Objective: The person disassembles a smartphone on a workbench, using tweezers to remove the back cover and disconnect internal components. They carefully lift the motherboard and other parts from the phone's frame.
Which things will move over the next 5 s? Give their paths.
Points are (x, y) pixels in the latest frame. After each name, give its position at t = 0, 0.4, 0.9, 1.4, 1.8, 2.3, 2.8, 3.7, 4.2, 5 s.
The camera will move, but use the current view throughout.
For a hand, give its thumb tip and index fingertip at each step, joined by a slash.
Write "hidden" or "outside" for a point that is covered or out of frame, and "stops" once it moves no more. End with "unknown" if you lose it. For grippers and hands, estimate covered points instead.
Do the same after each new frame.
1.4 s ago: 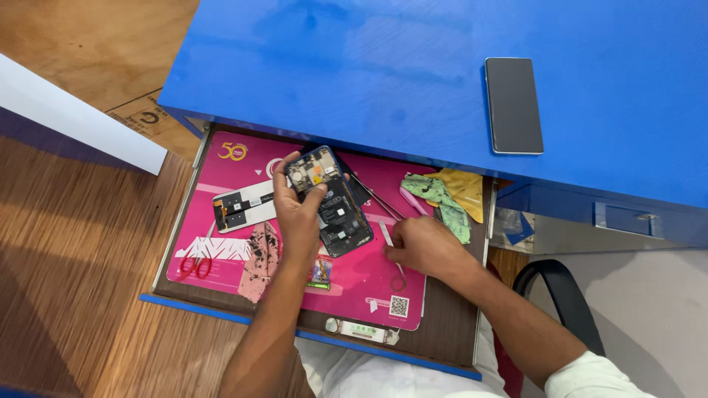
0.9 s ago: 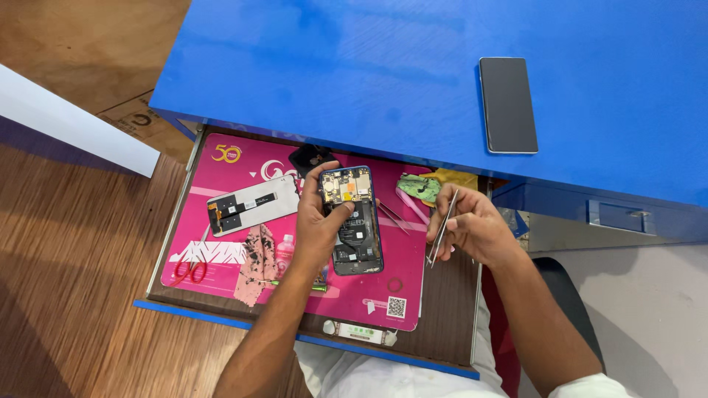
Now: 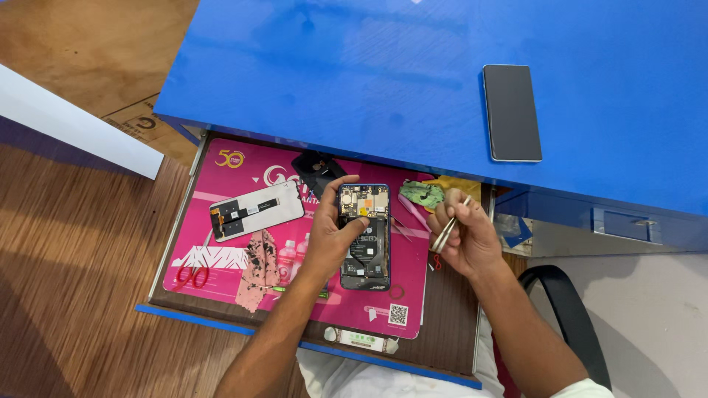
silver metal tweezers: (449, 226) (436, 213) (438, 209) (434, 207) (431, 207) (458, 207) (457, 203) stops
phone motherboard: (364, 201) (364, 202) (366, 204) (368, 205) (367, 204) (369, 205) (375, 209) (404, 186) stops
left hand: (368, 221)/(357, 178) (368, 221)/(357, 179) (369, 223)/(359, 180) (370, 224)/(361, 181) (370, 224)/(361, 180) (371, 223)/(362, 178) (379, 224)/(371, 187) (371, 226)/(364, 183) stops
right hand: (463, 205)/(456, 216) (441, 204)/(429, 212) (422, 217)/(419, 208) (416, 213)/(414, 206) (413, 212)/(411, 207) (442, 214)/(443, 208) (384, 226)/(386, 200) (425, 192)/(414, 189) (425, 195)/(416, 190) (426, 197)/(417, 194)

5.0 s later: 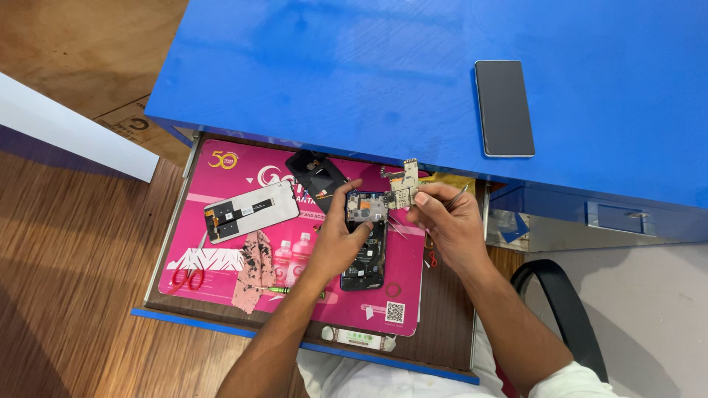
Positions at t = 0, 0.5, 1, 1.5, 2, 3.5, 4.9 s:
opened smartphone frame with battery: (365, 241) (365, 247) (363, 250) (363, 256) stops
silver metal tweezers: (457, 197) (458, 198) (454, 199) (414, 211) hidden hidden (420, 232)
phone motherboard: (403, 185) (403, 185) (400, 190) (375, 222) (373, 219) (379, 223) (381, 227)
left hand: (370, 225)/(359, 181) (374, 218)/(357, 193) (364, 213)/(354, 199) (379, 249)/(372, 183) (386, 247)/(370, 187) (387, 243)/(381, 194) (385, 253)/(386, 198)
right hand: (422, 195)/(414, 193) (424, 197)/(415, 193) (419, 202)/(410, 198) (394, 223)/(379, 217) (388, 226)/(386, 219) (385, 232)/(386, 228) (397, 222)/(397, 219)

